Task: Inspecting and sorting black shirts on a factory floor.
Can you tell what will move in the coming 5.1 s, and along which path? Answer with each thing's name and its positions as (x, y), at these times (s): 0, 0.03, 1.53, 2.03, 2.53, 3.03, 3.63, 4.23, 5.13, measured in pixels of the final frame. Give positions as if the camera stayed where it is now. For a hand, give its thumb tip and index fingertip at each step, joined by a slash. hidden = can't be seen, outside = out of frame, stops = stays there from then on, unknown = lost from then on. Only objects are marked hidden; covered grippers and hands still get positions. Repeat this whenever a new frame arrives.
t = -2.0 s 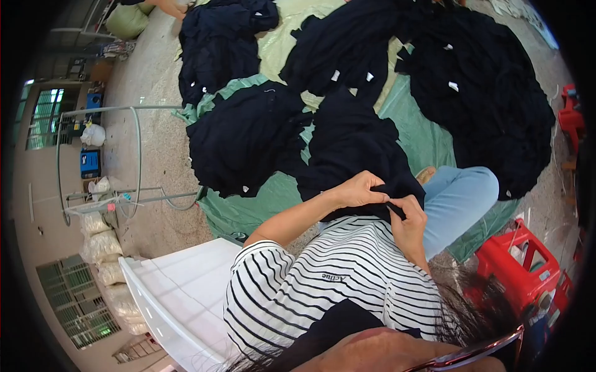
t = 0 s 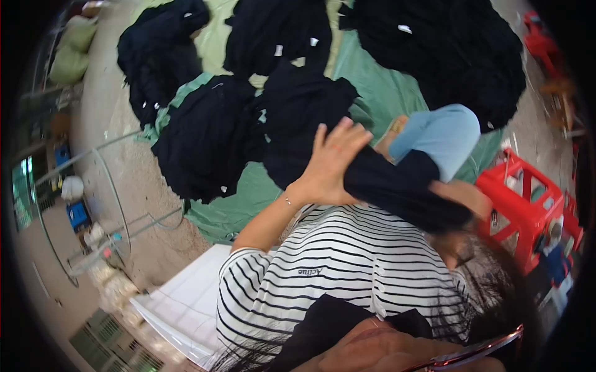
black shirt: (372, 179) (387, 190) (321, 145) (283, 149) (300, 189) (320, 146) (323, 126) (315, 122) (309, 129)
left hand: (361, 198)/(360, 143) (359, 206)/(367, 157) (264, 188)/(261, 183) (172, 180)/(169, 173) (91, 242)/(88, 230) (310, 134)/(309, 133) (331, 130)/(325, 128) (351, 129)/(351, 136) (359, 147)/(355, 151)
right hand: (386, 193)/(391, 175) (398, 193)/(402, 174) (358, 170)/(354, 164) (382, 133)/(382, 121) (428, 138)/(425, 128) (353, 133)/(349, 120) (360, 109)/(356, 103) (368, 129)/(366, 138) (366, 162)/(365, 157)

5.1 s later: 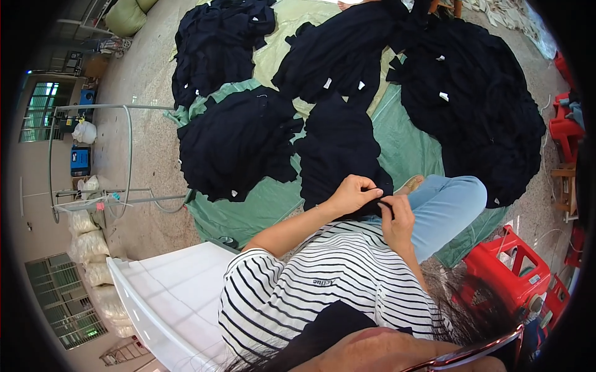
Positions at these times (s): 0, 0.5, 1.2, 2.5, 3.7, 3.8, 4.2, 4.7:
left hand: (380, 192)/(375, 194) (372, 201)/(370, 205) (365, 204)/(366, 207) (367, 198)/(365, 201) (360, 207)/(360, 212) (360, 207)/(359, 212) (361, 214)/(360, 214) (359, 217)/(360, 214)
right hand: (382, 206)/(384, 201) (379, 209)/(381, 204) (375, 202)/(375, 204) (371, 215)/(374, 209) stops

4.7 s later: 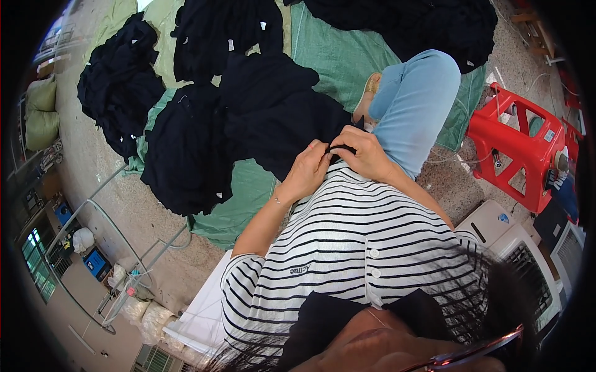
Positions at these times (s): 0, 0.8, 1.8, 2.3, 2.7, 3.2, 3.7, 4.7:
left hand: (329, 156)/(328, 152) (330, 158)/(325, 160) (325, 116)/(327, 123) (320, 117)/(318, 126) (328, 135)/(323, 144) (330, 142)/(319, 151) (330, 148)/(330, 152) (330, 133)/(333, 138)
right hand: (338, 152)/(337, 145) (335, 147)/(337, 144) (337, 153)/(339, 143) (341, 139)/(339, 136) (340, 145)/(341, 136) (338, 148)/(339, 141) (338, 150)/(338, 143) (329, 151)/(329, 124)

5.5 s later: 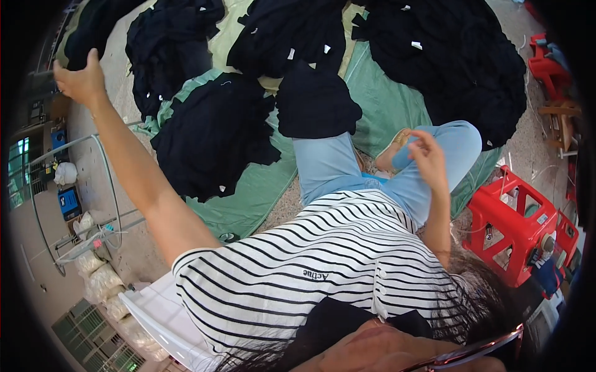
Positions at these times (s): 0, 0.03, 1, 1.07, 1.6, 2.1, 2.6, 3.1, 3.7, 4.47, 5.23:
black shirt: (317, 102) (317, 102) (317, 102) (317, 102) (385, 177) (337, 160) (324, 136) (335, 133) (337, 118) (337, 129) (333, 133)
left hand: (100, 45)/(74, 51) (105, 43)/(76, 52) (298, 180)/(295, 172) (302, 167)/(298, 158) (326, 179)/(294, 150) (246, 169)/(246, 147) (315, 131)/(315, 130) (349, 132)/(346, 126) (355, 125)/(351, 127) (368, 164)/(364, 171) (359, 179)/(358, 178)
right hand: (411, 146)/(412, 133) (401, 148)/(401, 135) (368, 127)/(367, 129) (364, 127)/(363, 130) (471, 212)/(452, 201) (457, 100)/(444, 102) (352, 127)/(349, 112) (392, 108)/(389, 102) (361, 160)/(372, 154) (374, 173)/(378, 168) (370, 178)/(371, 176)

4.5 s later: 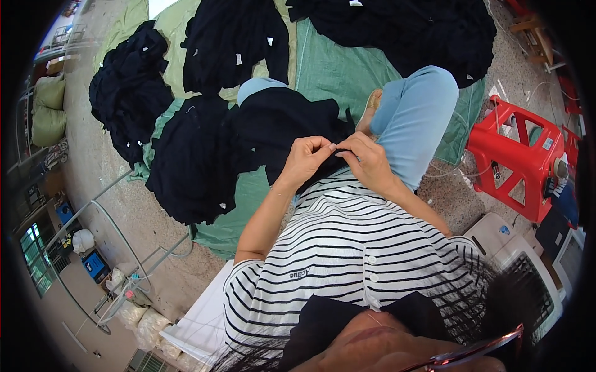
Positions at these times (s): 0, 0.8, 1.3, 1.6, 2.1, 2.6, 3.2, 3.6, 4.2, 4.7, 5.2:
left hand: (334, 146)/(333, 153) (332, 162)/(331, 161) (324, 151)/(328, 163) (335, 149)/(338, 157) (327, 156)/(327, 159) (334, 143)/(334, 146) (326, 150)/(327, 151) (332, 150)/(333, 155) (332, 155)/(334, 162) (333, 157)/(331, 166) (333, 168)/(334, 167)
right hand: (342, 153)/(343, 146) (341, 159)/(342, 155) (335, 166)/(338, 160) (326, 179)/(329, 174) (321, 183)/(325, 178) (331, 170)/(330, 162) (344, 165)/(344, 158) (342, 159)/(343, 153) (339, 162)/(340, 157) stops

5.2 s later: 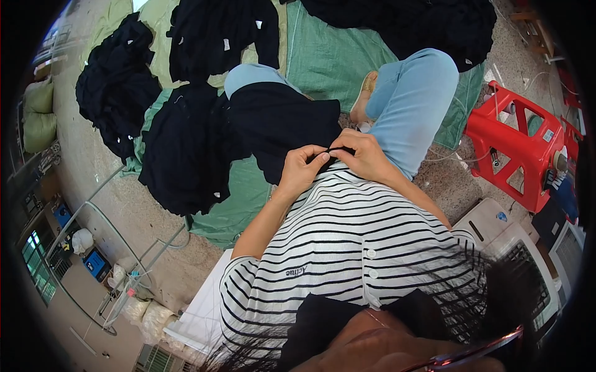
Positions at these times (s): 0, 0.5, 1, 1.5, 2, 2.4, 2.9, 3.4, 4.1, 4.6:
black shirt: (277, 121) (276, 122) (277, 121) (279, 119) (276, 118) (275, 121) (278, 124) (275, 125) (274, 127) (381, 178)
left hand: (328, 155)/(329, 154) (323, 150)/(326, 151) (330, 154)/(318, 160) (328, 135)/(328, 138) (324, 127)/(323, 131) (330, 134)/(329, 137) (328, 143)/(328, 148) (327, 146)/(328, 146) (327, 140)/(326, 145) (319, 195)/(323, 166)
right hand: (334, 153)/(335, 148) (331, 144)/(332, 145) (320, 176)/(321, 171) (330, 157)/(333, 148) (335, 150)/(332, 142) (338, 149)/(337, 144) (338, 151)/(336, 140) (336, 146)/(335, 139) (330, 145)/(329, 131) (493, 134)/(489, 100)

